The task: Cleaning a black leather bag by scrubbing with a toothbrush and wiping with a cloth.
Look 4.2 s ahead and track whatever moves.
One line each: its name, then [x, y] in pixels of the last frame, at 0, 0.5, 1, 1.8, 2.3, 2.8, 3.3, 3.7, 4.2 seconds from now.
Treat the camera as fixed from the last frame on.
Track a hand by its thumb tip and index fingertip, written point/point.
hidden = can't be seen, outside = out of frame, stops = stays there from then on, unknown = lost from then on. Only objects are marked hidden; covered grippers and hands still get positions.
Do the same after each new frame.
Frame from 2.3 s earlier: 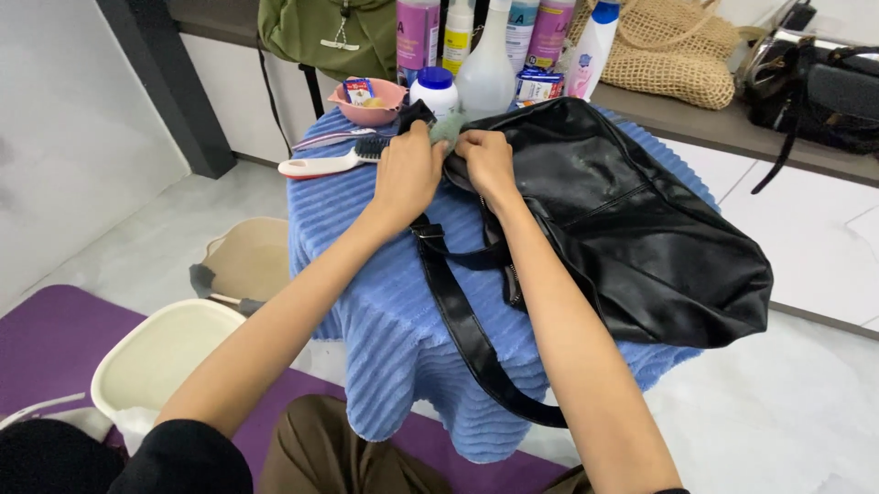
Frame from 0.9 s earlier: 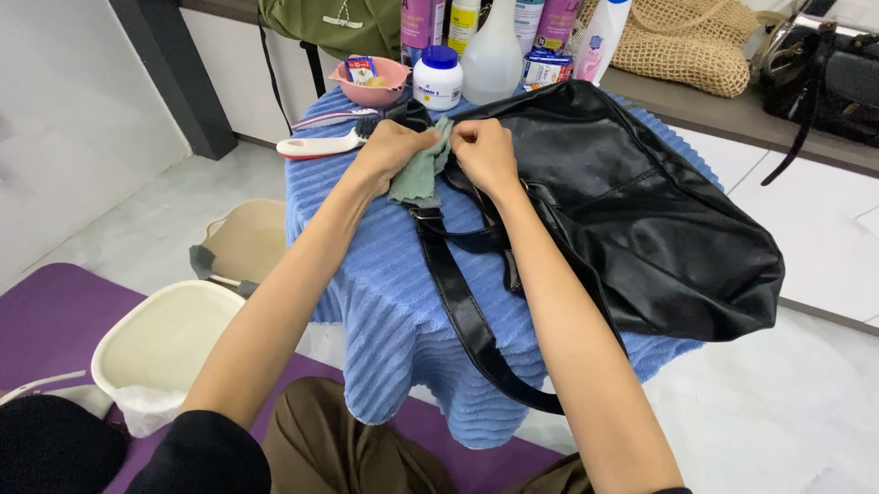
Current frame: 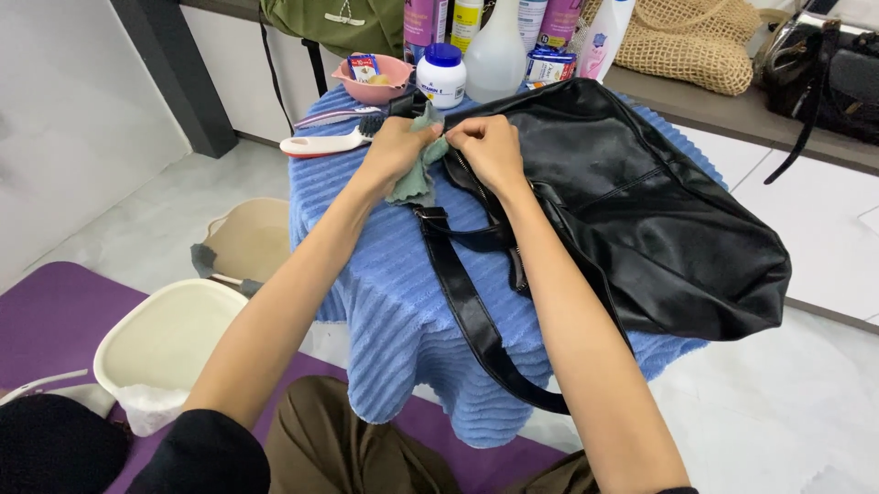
green cleaning cloth: [422, 165] [397, 122] [437, 190] [445, 175] [451, 122] [404, 95] [431, 99] [451, 125] [447, 150]
left hand: [437, 129]/[425, 135] [379, 67]/[419, 75] [394, 82]/[418, 81] [413, 77]/[442, 110] [440, 106]/[444, 99] [381, 55]/[379, 58] [430, 110]/[423, 107] [440, 112]/[432, 113] [447, 140]/[434, 145]
right hand: [456, 139]/[447, 141] [454, 132]/[452, 128] [437, 147]/[425, 152] [463, 108]/[461, 132] [487, 100]/[497, 76] [452, 110]/[456, 122] [459, 126]/[457, 135] [471, 124]/[459, 119] [460, 128]/[451, 126]

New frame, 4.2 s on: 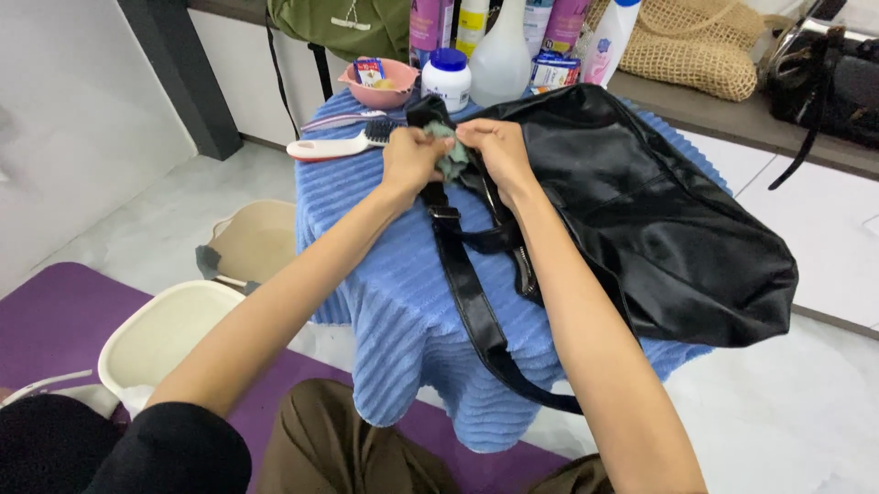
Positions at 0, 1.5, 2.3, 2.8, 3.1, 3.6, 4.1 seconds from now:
green cleaning cloth: [449, 151] [465, 115] [479, 122] [507, 200] [491, 209] [523, 240] [583, 130]
left hand: [449, 141]/[436, 147] [450, 124]/[463, 92] [468, 131]/[472, 125] [488, 214]/[488, 218] [471, 199]/[484, 196] [505, 248]/[517, 244] [554, 100]/[567, 106]
right hand: [462, 130]/[454, 128] [474, 128]/[459, 127] [483, 136]/[477, 132] [501, 132]/[487, 120] [512, 127]/[500, 116] [522, 106]/[503, 103] [593, 122]/[593, 104]

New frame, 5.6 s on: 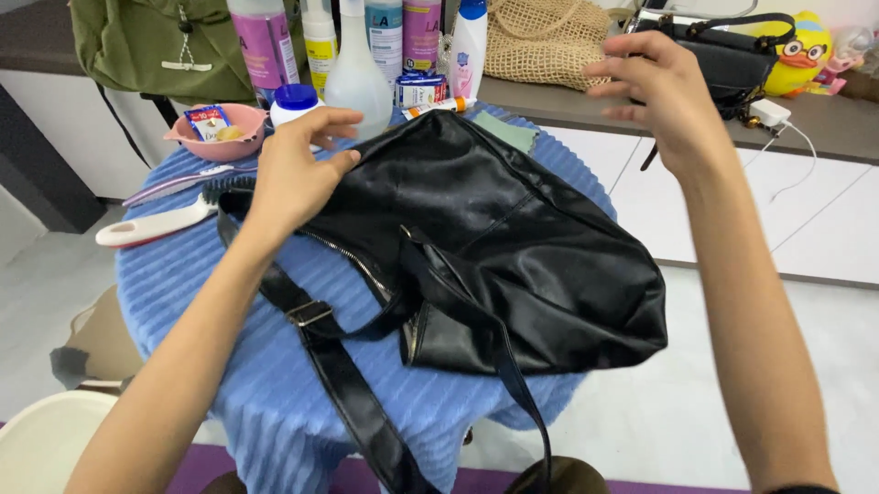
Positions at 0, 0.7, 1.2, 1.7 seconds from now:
black leather bag: [488, 247] [479, 253] [476, 264] [481, 304]
left hand: [348, 164]/[355, 123] [345, 311]/[370, 257] [201, 308]/[221, 271] outside
right hand: [606, 73]/[602, 56] [521, 279]/[526, 262] outside outside

